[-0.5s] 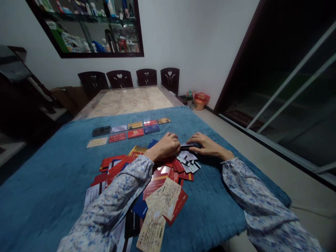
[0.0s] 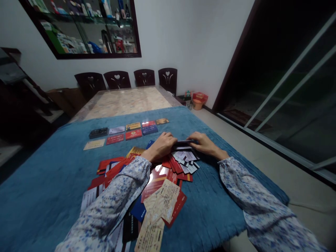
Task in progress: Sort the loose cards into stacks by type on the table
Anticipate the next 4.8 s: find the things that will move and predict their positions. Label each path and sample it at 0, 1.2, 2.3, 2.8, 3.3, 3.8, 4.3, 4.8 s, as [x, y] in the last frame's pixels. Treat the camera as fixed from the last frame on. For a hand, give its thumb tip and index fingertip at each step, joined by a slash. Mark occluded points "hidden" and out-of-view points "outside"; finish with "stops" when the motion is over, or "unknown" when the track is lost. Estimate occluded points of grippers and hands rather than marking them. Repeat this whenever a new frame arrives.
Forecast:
stack of pale lavender cards: [183, 143] [181, 136] [177, 137] stops
left hand: [175, 144]/[175, 145] [171, 140]/[175, 139] [169, 138]/[171, 139] [166, 139]/[171, 134] [167, 141]/[171, 135] [169, 143]/[171, 134] [169, 143]/[171, 135] [169, 143]/[171, 137]
right hand: [190, 143]/[185, 144] [186, 134]/[184, 134] [183, 137]/[179, 137] [185, 137]/[180, 133] [183, 140]/[179, 132] stops

